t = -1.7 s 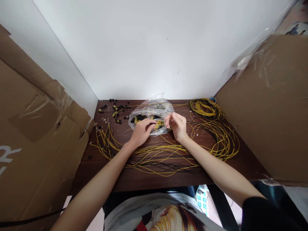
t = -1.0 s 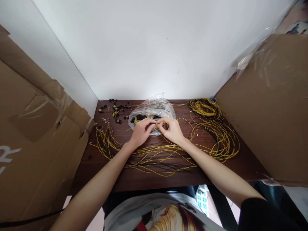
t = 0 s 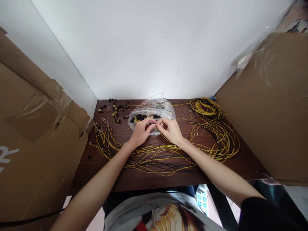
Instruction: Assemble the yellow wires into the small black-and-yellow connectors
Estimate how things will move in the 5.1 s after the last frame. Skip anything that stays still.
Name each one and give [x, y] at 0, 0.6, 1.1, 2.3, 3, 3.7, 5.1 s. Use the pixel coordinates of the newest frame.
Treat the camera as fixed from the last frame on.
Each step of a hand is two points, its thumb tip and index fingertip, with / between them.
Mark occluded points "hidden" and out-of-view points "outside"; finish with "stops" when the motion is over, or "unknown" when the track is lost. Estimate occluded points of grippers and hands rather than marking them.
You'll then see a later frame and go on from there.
left hand: [155, 125]/[156, 123] [154, 125]/[155, 123] [154, 125]/[156, 124] [154, 124]/[155, 124] [154, 125]/[155, 125] [153, 124]/[154, 123] [134, 122]/[139, 122]

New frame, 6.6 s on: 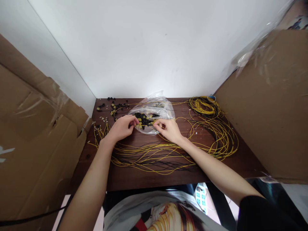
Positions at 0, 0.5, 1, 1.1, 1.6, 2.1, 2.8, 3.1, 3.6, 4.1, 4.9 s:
small black connector: [152, 124] [152, 125] [151, 124] [151, 124] [149, 122] [147, 123] [143, 121] [143, 121] [144, 122] [145, 122] [151, 123]
left hand: [132, 126]/[138, 125] [131, 126]/[140, 121] [147, 126]/[147, 124] [148, 125]/[148, 125] [146, 123]/[146, 122] [145, 125]/[147, 117] [143, 120]/[143, 119] [143, 121]/[142, 120] [144, 123]/[144, 124] [143, 124]/[146, 121] [151, 125]/[151, 123]
right hand: [155, 125]/[154, 126] [155, 126]/[154, 127] [155, 125]/[156, 127] [155, 125]/[156, 127] [156, 122]/[156, 124] [158, 120]/[157, 122] [158, 119]/[158, 122] [158, 119]/[158, 122] [158, 119]/[159, 122] [158, 119]/[158, 123] [156, 123]/[156, 125]

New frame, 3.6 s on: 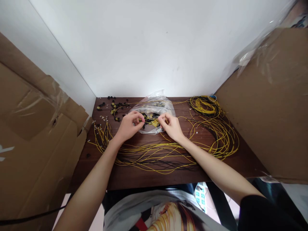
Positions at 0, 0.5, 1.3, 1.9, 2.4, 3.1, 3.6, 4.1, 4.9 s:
small black connector: [144, 121] [145, 121] [152, 122] stops
left hand: [144, 123]/[144, 123] [143, 123]/[147, 121] [151, 124]/[152, 123] [152, 126]/[152, 123] [153, 125]/[152, 128] [153, 125]/[151, 129] [153, 126]/[150, 130] [154, 126]/[151, 129] [153, 125]/[152, 127]

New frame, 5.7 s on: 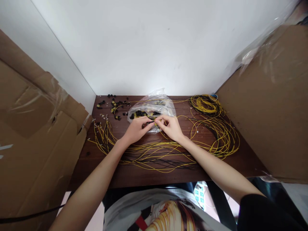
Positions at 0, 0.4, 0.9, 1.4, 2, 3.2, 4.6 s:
left hand: [154, 124]/[154, 126] [154, 124]/[155, 125] [154, 124]/[154, 126] [154, 124]/[154, 127] [154, 124]/[153, 128] [152, 122]/[153, 118] [152, 121]/[152, 119]

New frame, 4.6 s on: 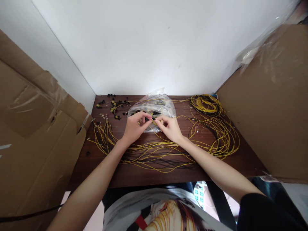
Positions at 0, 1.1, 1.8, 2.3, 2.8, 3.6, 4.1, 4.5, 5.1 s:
right hand: [156, 121]/[154, 123] [154, 122]/[154, 126] [153, 124]/[154, 127] [154, 123]/[154, 126] [155, 122]/[153, 127] [156, 121]/[156, 123] [157, 121]/[156, 123] [156, 122]/[155, 124] [163, 120]/[156, 123]

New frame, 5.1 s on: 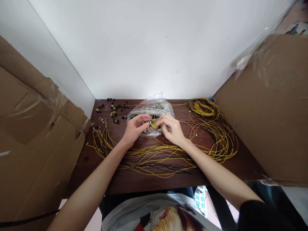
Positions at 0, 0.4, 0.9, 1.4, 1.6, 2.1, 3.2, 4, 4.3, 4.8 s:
left hand: [152, 124]/[151, 119] [152, 124]/[151, 119] [153, 125]/[152, 120] [154, 126]/[152, 123] [154, 126]/[152, 124] [154, 127]/[152, 124] [155, 128]/[152, 125] [155, 128]/[151, 126] [155, 128]/[151, 126] [154, 127]/[150, 124]
right hand: [162, 124]/[155, 127] [155, 127]/[154, 127] [155, 128]/[155, 128] [159, 122]/[158, 123] [157, 123]/[156, 124] [157, 125]/[154, 125] [155, 126]/[153, 127] [160, 123]/[156, 124] [162, 124]/[158, 126] [155, 125]/[153, 124]

